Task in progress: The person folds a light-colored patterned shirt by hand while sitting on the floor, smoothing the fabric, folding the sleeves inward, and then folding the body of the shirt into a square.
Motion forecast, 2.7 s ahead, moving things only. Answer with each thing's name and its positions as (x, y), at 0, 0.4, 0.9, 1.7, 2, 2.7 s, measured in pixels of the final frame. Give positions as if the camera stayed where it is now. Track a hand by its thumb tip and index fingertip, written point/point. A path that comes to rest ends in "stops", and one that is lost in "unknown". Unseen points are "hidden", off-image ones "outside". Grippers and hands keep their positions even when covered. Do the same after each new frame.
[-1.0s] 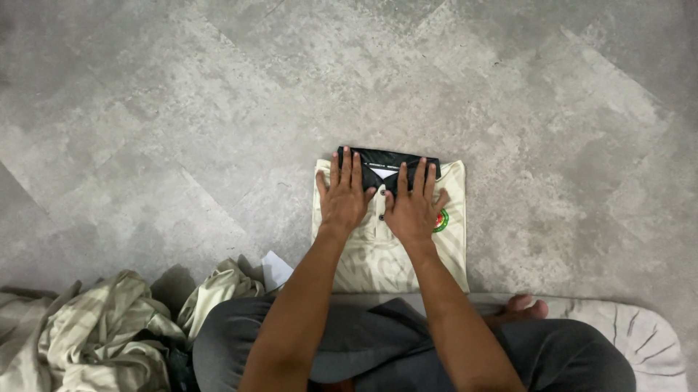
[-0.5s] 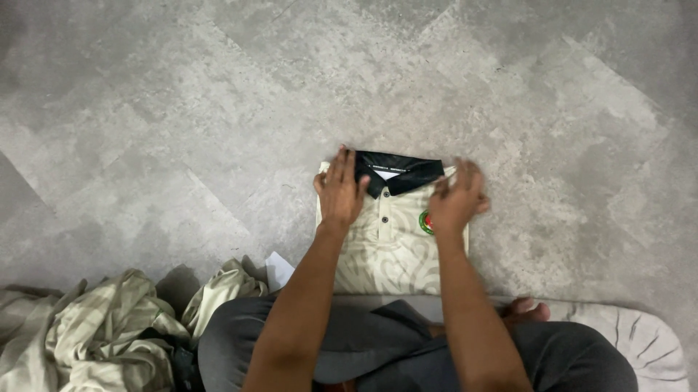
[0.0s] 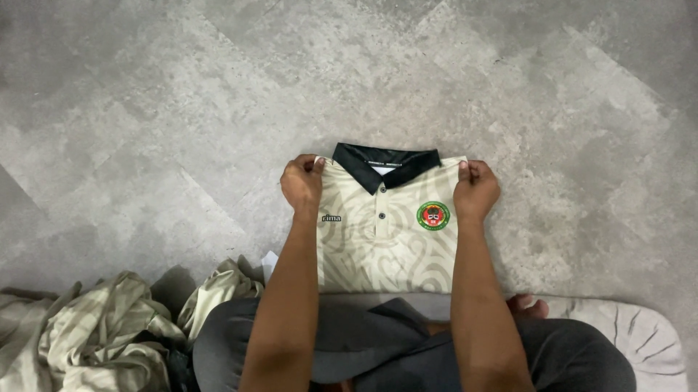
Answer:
left hand: (325, 161)/(319, 161) (316, 164)/(314, 164) (367, 203)/(341, 171) (313, 182)/(295, 171) (328, 201)/(301, 193) (324, 187)/(321, 194)
right hand: (464, 165)/(463, 166) (471, 169)/(467, 165) (414, 203)/(433, 177) (480, 183)/(489, 177) (457, 195)/(470, 193) (453, 197)/(454, 198)

